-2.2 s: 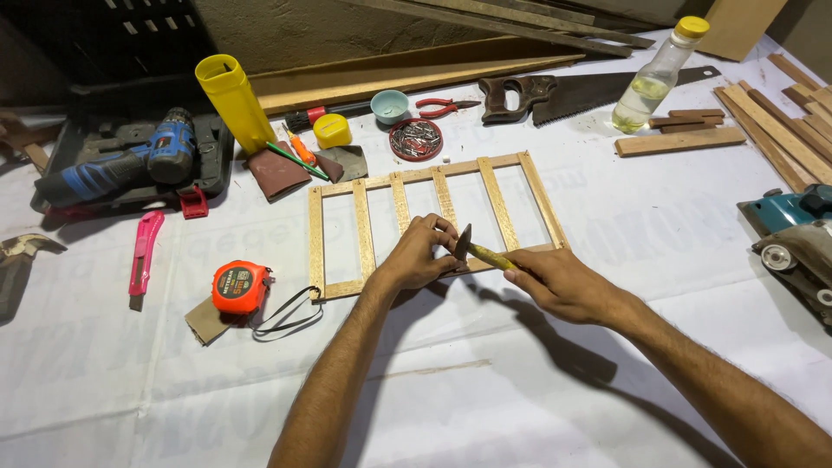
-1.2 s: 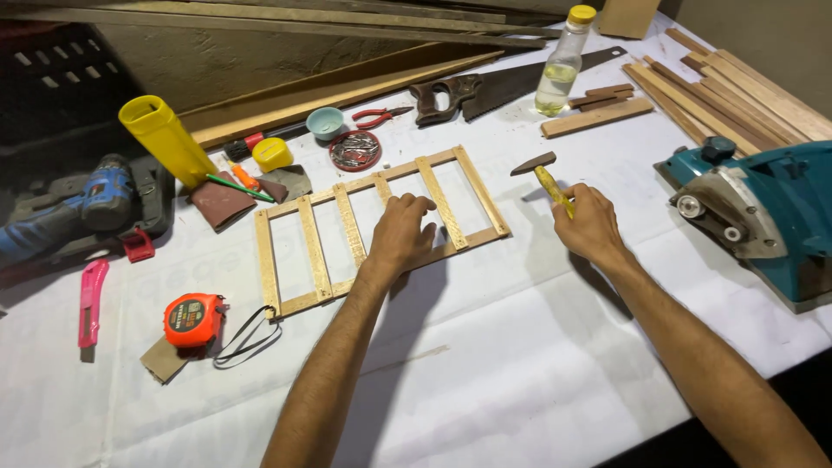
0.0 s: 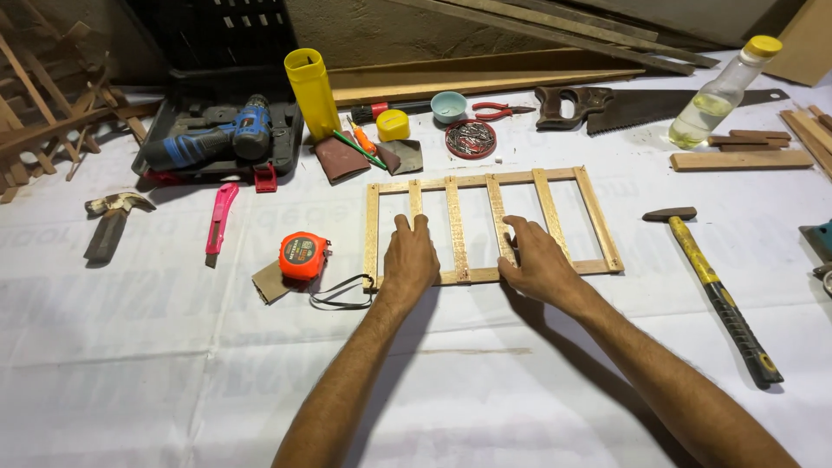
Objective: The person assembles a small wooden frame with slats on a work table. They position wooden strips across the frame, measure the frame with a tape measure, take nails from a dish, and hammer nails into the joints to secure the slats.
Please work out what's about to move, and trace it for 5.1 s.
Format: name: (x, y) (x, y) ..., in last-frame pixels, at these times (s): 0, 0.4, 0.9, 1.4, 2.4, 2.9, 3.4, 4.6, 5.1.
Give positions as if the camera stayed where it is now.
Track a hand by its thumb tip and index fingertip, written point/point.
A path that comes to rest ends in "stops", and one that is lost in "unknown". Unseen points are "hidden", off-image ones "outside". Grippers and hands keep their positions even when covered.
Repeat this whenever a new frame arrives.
orange tape measure: (303, 256) (303, 256) (291, 255) (270, 266) stops
folded tan sandpaper: (272, 281) (272, 281) (264, 274) (225, 261) (514, 213) (515, 254) (501, 210) (498, 205) (501, 223)
left hand: (428, 241)/(419, 222) (422, 249)/(407, 230) (247, 276)/(232, 255) (193, 263)/(190, 264) (499, 217)/(509, 199) (496, 263)/(510, 251) (483, 218)/(501, 211) (479, 219)/(492, 207) (477, 239)/(485, 237)
right hand: (503, 260)/(508, 220) (466, 251)/(478, 208) (297, 276)/(295, 233) (295, 272)/(297, 236) (537, 219)/(526, 201) (535, 272)/(518, 252) (522, 227)/(506, 211) (515, 224)/(501, 203) (526, 246)/(507, 228)

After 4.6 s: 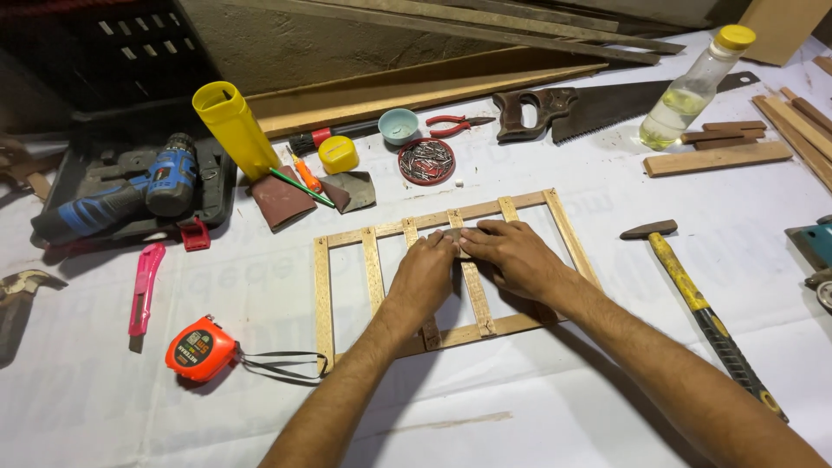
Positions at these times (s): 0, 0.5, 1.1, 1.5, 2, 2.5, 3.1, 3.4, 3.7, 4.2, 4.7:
folded tan sandpaper: (459, 243) (464, 260) (459, 257) (454, 231) (382, 237) (251, 265) (257, 270) stops
left hand: (438, 262)/(452, 247) (437, 286)/(446, 282) (440, 281)/(448, 273) (438, 250)/(446, 245) (344, 233)/(344, 226) (196, 282)/(168, 280) (229, 258)/(200, 249) (313, 243)/(282, 227) (412, 245)/(384, 226) (474, 278)/(458, 250) (481, 287)/(466, 258)
right hand: (478, 266)/(460, 243) (492, 289)/(470, 271) (483, 275)/(464, 261) (478, 246)/(458, 237) (391, 242)/(402, 250) (260, 269)/(268, 254) (319, 269)/(324, 257) (393, 251)/(394, 246) (514, 247)/(510, 244) (538, 301)/(548, 270) (524, 301)/(541, 275)

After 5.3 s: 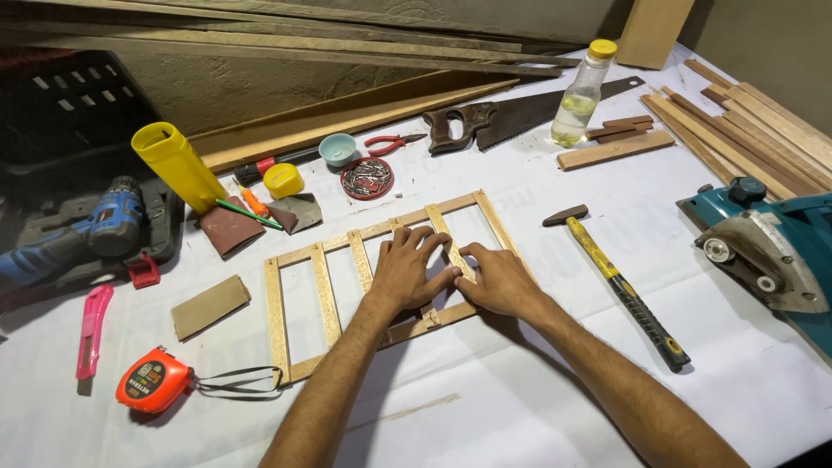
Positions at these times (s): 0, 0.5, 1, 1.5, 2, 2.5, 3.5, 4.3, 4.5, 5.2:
hammer with yellow and black handle: (614, 273) (614, 273) (614, 273) (614, 273) (614, 273) (614, 273) (614, 273) (599, 252) (592, 257) (531, 250)
small metal nail: hidden hidden hidden hidden hidden hidden hidden (364, 202) (383, 193) (409, 196)
left hand: (457, 274)/(445, 242) (459, 276)/(446, 245) (448, 267)/(442, 233) (375, 199)/(367, 198) (361, 176)/(355, 174) (360, 176)/(355, 172) (367, 222)/(361, 219) (374, 218)/(379, 217) (391, 193)/(396, 193) (410, 193)/(406, 191)
right hand: (458, 279)/(464, 253) (460, 285)/(466, 260) (451, 266)/(466, 246) (417, 189)/(423, 182) (406, 153)/(409, 149) (411, 156)/(412, 153) (478, 247)/(493, 213) (568, 264)/(590, 230) (575, 266)/(594, 239) (504, 210)/(498, 224)

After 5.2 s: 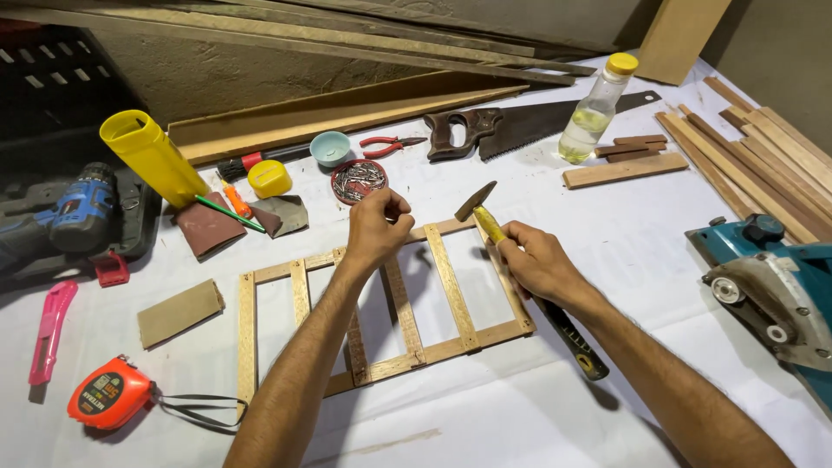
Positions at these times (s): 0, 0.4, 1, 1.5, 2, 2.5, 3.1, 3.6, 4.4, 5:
hammer with yellow and black handle: (526, 279) (517, 273) (515, 274) (498, 247) (498, 262) (501, 246) (493, 251) (566, 251) (632, 283) (661, 313)
small metal nail: (404, 216) (430, 223) (432, 225) (435, 227) (437, 230) (434, 229) (434, 229) hidden hidden hidden
left hand: (405, 212)/(401, 210) (429, 220)/(428, 220) (434, 225)/(430, 229) (437, 229)/(431, 233) (437, 228)/(432, 233) (448, 260)/(422, 230) (448, 259)/(421, 230) (474, 254)/(456, 214) (571, 258)/(566, 246) (347, 324)/(322, 305)
right hand: (501, 241)/(495, 253) (492, 234)/(482, 243) (491, 239)/(486, 250) (475, 230)/(474, 205) (474, 242)/(467, 224) (478, 224)/(471, 205) (468, 235)/(461, 217) (548, 244)/(550, 227) (609, 280)/(620, 264) (505, 316)/(515, 280)

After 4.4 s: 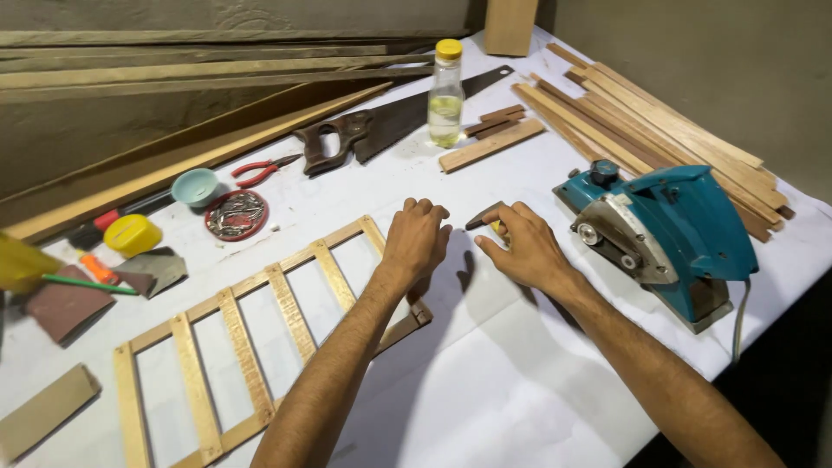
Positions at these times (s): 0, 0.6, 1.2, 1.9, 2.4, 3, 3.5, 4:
hammer with yellow and black handle: (504, 237) (532, 251) stops
slatted wooden frame: (266, 342) (274, 341) (253, 355) stops
folded tan sandpaper: (46, 411) (46, 411) (46, 411) (36, 406) outside (241, 286) (326, 315) (325, 301)
left hand: (447, 230)/(442, 219) (242, 364)/(209, 353) (226, 392)/(203, 400) outside outside (197, 326)/(212, 318) (306, 349)/(325, 316) (297, 332)/(306, 319)
right hand: (479, 242)/(486, 224) (403, 303)/(407, 265) (387, 314)/(392, 274) (79, 429)/(71, 385) (63, 399)/(68, 363) (256, 266)/(255, 264) (354, 320)/(326, 310) (351, 314)/(320, 291)

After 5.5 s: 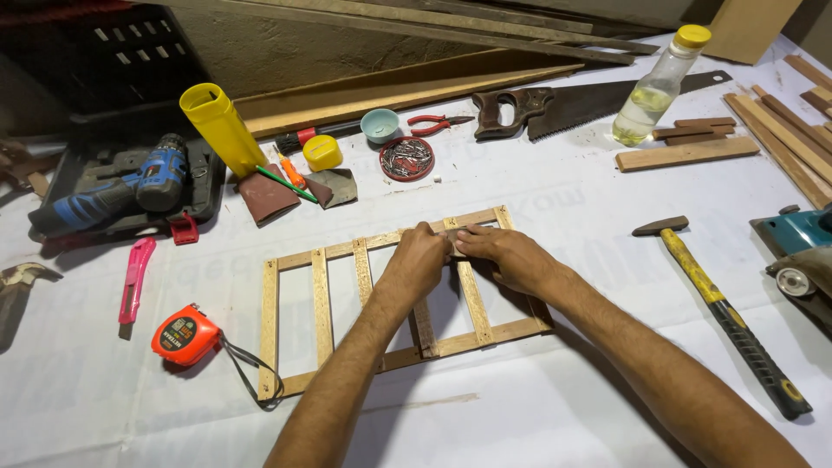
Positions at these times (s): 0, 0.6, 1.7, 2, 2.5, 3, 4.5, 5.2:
folded tan sandpaper: (452, 242) (468, 288) (462, 257) (466, 289) (457, 235) (428, 250) (212, 266) (212, 266)
left hand: (435, 254)/(444, 253) (447, 317)/(449, 306) (444, 272)/(448, 264) (451, 317)/(449, 304) (436, 255)/(443, 249) (404, 247)/(395, 245) (218, 243)/(186, 224) (336, 294)/(289, 279)
right hand: (489, 262)/(455, 247) (497, 314)/(471, 295) (492, 284)/(466, 263) (502, 317)/(473, 296) (475, 255)/(459, 240) (455, 247)/(432, 238) (286, 204)/(294, 197) (500, 266)/(517, 240)

